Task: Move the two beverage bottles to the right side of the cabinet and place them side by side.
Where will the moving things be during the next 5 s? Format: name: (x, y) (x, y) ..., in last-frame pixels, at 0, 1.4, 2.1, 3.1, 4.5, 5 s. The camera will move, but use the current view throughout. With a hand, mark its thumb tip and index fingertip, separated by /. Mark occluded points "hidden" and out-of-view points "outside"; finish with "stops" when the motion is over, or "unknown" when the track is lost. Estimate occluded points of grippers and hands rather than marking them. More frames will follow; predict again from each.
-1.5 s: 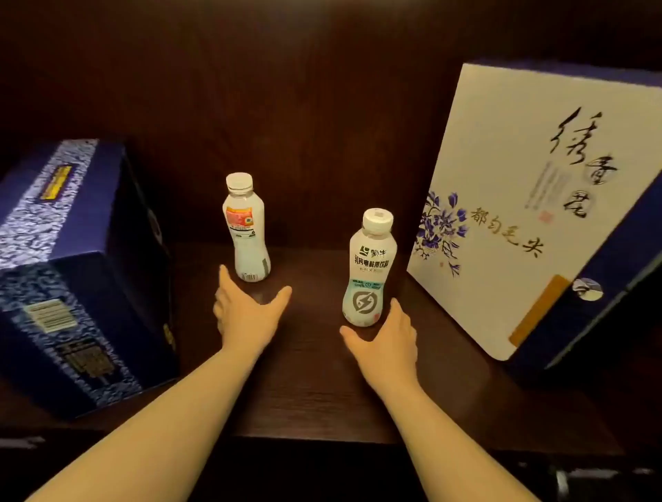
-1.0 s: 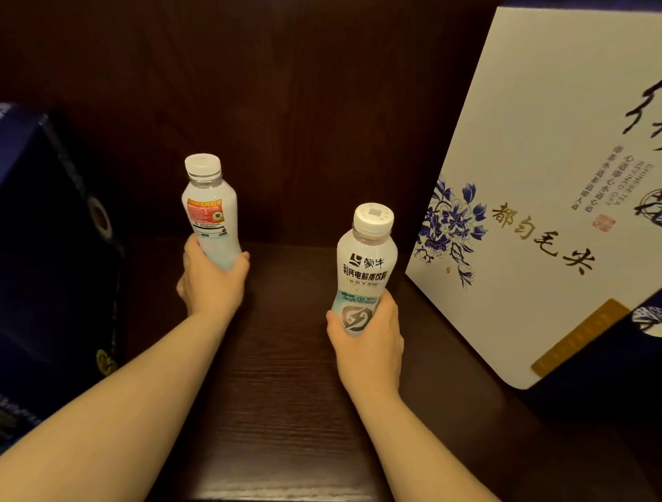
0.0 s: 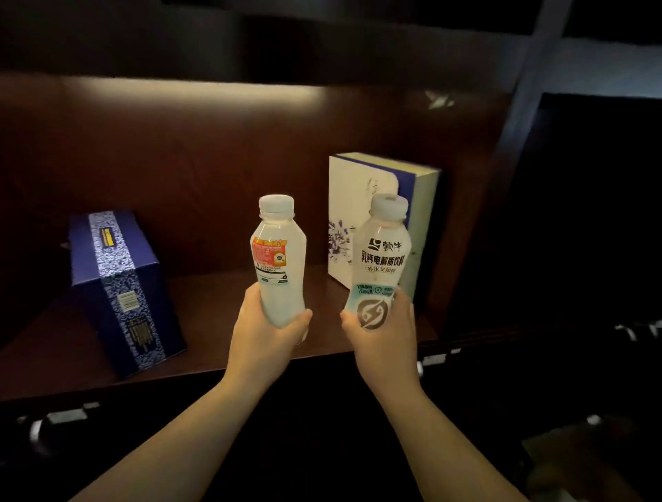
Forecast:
white drink bottle: (279, 269) outside (611, 234) (595, 258) (609, 263) (605, 264)
white drink bottle: (379, 267) outside (654, 243) (628, 264) (631, 268) (634, 267)
left hand: (310, 313)/(283, 289) outside/(656, 246) (622, 261)/(592, 247) (610, 279)/(572, 270) (618, 290)/(580, 267) (615, 292)/(580, 273)
right hand: (340, 311)/(370, 288) outside (629, 270)/(645, 258) (610, 289)/(617, 276) (617, 296)/(620, 282) (616, 295)/(625, 281)

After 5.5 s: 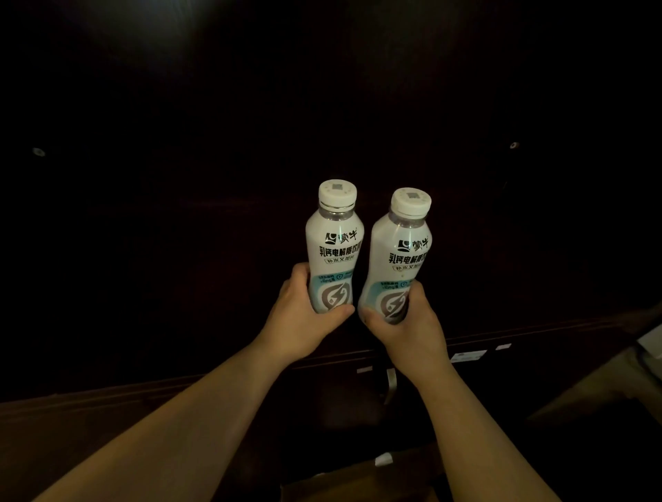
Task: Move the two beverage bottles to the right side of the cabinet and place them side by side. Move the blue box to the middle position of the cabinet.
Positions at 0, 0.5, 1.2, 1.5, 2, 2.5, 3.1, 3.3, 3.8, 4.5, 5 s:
white drink bottle: (333, 254) (338, 260) (359, 263) (361, 263) (363, 262) (363, 261) (363, 261) (364, 261) (366, 265) hidden hidden
white drink bottle: (398, 259) (396, 258) (416, 261) (417, 260) (419, 258) (421, 260) (422, 260) (421, 260) (420, 262) hidden hidden
left hand: (350, 309)/(322, 270) (354, 322)/(324, 273) (357, 325)/(344, 286) (361, 324)/(345, 282) (364, 327)/(346, 282) (366, 328)/(345, 279) (364, 329)/(340, 278) (368, 326)/(337, 273) (243, 374)/(232, 299) unknown
right hand: (360, 312)/(384, 283) (358, 311)/(388, 274) (395, 306)/(404, 278) (396, 303)/(407, 273) (389, 316)/(409, 275) (390, 318)/(408, 276) (390, 319)/(415, 271) (386, 318)/(417, 271) (342, 377)/(393, 338) unknown

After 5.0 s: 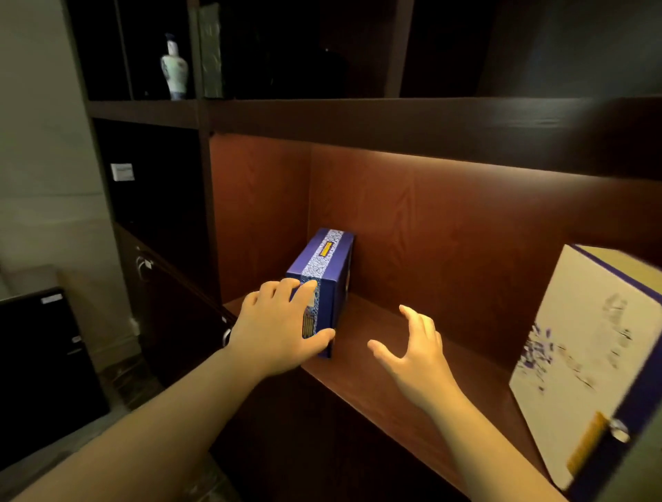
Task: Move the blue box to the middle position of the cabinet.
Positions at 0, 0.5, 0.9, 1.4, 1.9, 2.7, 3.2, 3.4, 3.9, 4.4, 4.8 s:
blue patterned box: (325, 285) (325, 285) (323, 282) (314, 281) (326, 291) (334, 304) stops
left hand: (333, 330)/(310, 281) (346, 275)/(314, 255) (343, 282)/(321, 257) (318, 285)/(313, 258) (295, 288)/(313, 260) (279, 282)/(309, 260) (283, 283)/(308, 263) (289, 282)/(309, 260) (288, 274)/(302, 254) (288, 256)/(294, 251) (288, 257)/(283, 254)
right hand: (371, 340)/(399, 305) (329, 306)/(346, 284) (316, 307)/(326, 286) (286, 310)/(304, 284) (269, 317)/(303, 294) (407, 254)/(436, 262) (404, 269)/(399, 274) (405, 271)/(405, 277) (405, 285)/(395, 293) (396, 296)/(403, 299) (391, 298)/(392, 299)

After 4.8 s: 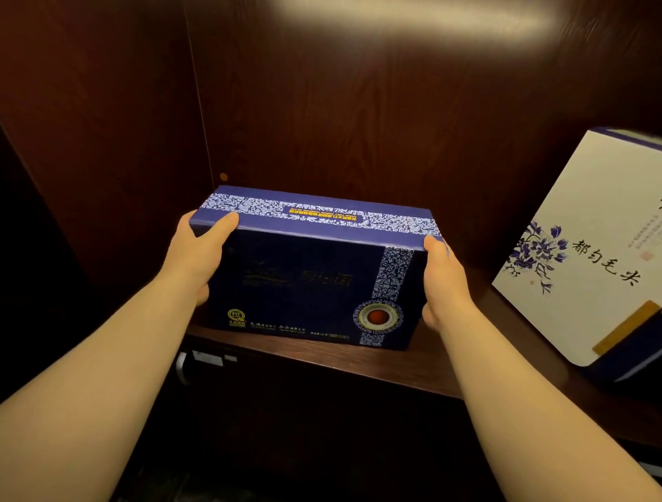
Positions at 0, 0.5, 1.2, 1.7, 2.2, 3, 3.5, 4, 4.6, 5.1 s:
blue patterned box: (312, 269) (314, 271) (307, 277) (307, 279) (303, 280) (295, 278) (294, 277) (293, 277) (296, 279) (278, 273)
left hand: (234, 212)/(212, 208) (201, 210)/(213, 214) (188, 212)/(203, 217) (183, 214)/(204, 218) (181, 213)/(202, 217) (175, 213)/(193, 215) (175, 213)/(194, 215) (174, 214)/(193, 217) (184, 212)/(199, 202) (349, 211)/(352, 192)
right hand: (422, 240)/(412, 239) (419, 247)/(408, 243) (419, 254)/(407, 249) (419, 258)/(408, 252) (418, 259)/(408, 253) (408, 259)/(399, 252) (407, 257)/(397, 250) (410, 258)/(400, 251) (408, 255)/(404, 246) (527, 270)/(552, 259)

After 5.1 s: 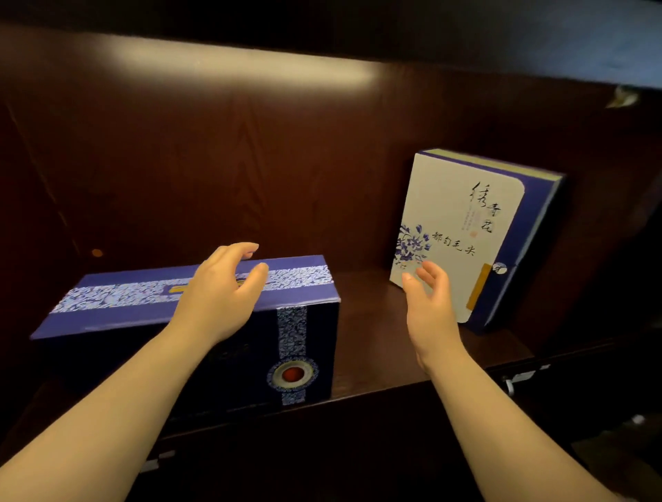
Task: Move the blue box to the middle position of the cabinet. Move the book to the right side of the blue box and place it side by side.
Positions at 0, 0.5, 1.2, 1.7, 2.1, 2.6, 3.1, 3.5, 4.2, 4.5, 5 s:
white and blue book-shaped box: (468, 238) (468, 238) (457, 239) (448, 237) (437, 246) (421, 264) (419, 276) (419, 278) (408, 278) (404, 278) (410, 281)
left hand: (259, 265)/(257, 245) (407, 176)/(390, 176) (418, 158)/(404, 169) (401, 158)/(391, 169) (411, 169)/(385, 176) (392, 200)/(369, 195) (392, 211)/(360, 207) (382, 216)/(359, 208) (347, 299)/(317, 218) (361, 282)/(345, 231) (359, 293)/(339, 224)
right hand: (408, 271)/(421, 257) (517, 222)/(562, 206) (500, 221)/(543, 203) (515, 212)/(525, 206) (518, 209)/(513, 209) (513, 216)/(503, 214) (513, 223)/(502, 222) (510, 226)/(498, 226) (493, 247)/(470, 246) (498, 248)/(469, 250) (499, 247)/(469, 247)

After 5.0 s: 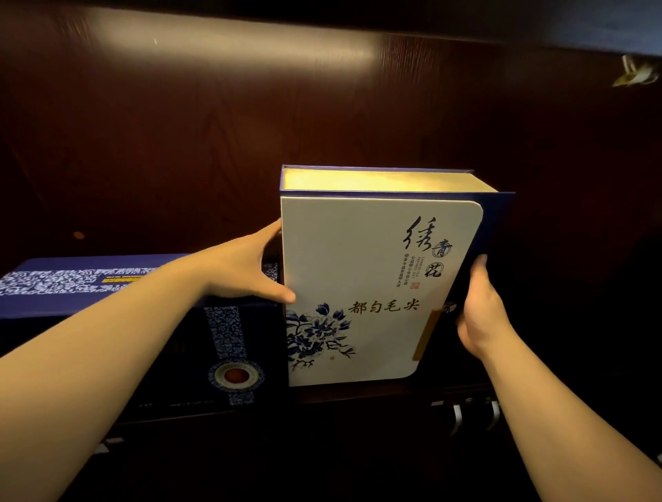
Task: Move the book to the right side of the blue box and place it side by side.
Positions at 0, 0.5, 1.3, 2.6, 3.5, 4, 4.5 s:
white and blue book-shaped box: (383, 285) (383, 284) (389, 284) (391, 284) (392, 284) (394, 284) (399, 281)
left hand: (296, 298)/(294, 220) (249, 320)/(270, 236) (260, 319)/(275, 242) (320, 279)/(315, 218) (315, 278)/(308, 226) (305, 278)/(285, 220) (97, 307)/(31, 270)
right hand: (478, 255)/(449, 251) (476, 263)/(445, 259) (480, 264)/(453, 262) (473, 276)/(455, 277) (474, 272)/(457, 272) (471, 282)/(476, 280) (445, 292)/(477, 282)

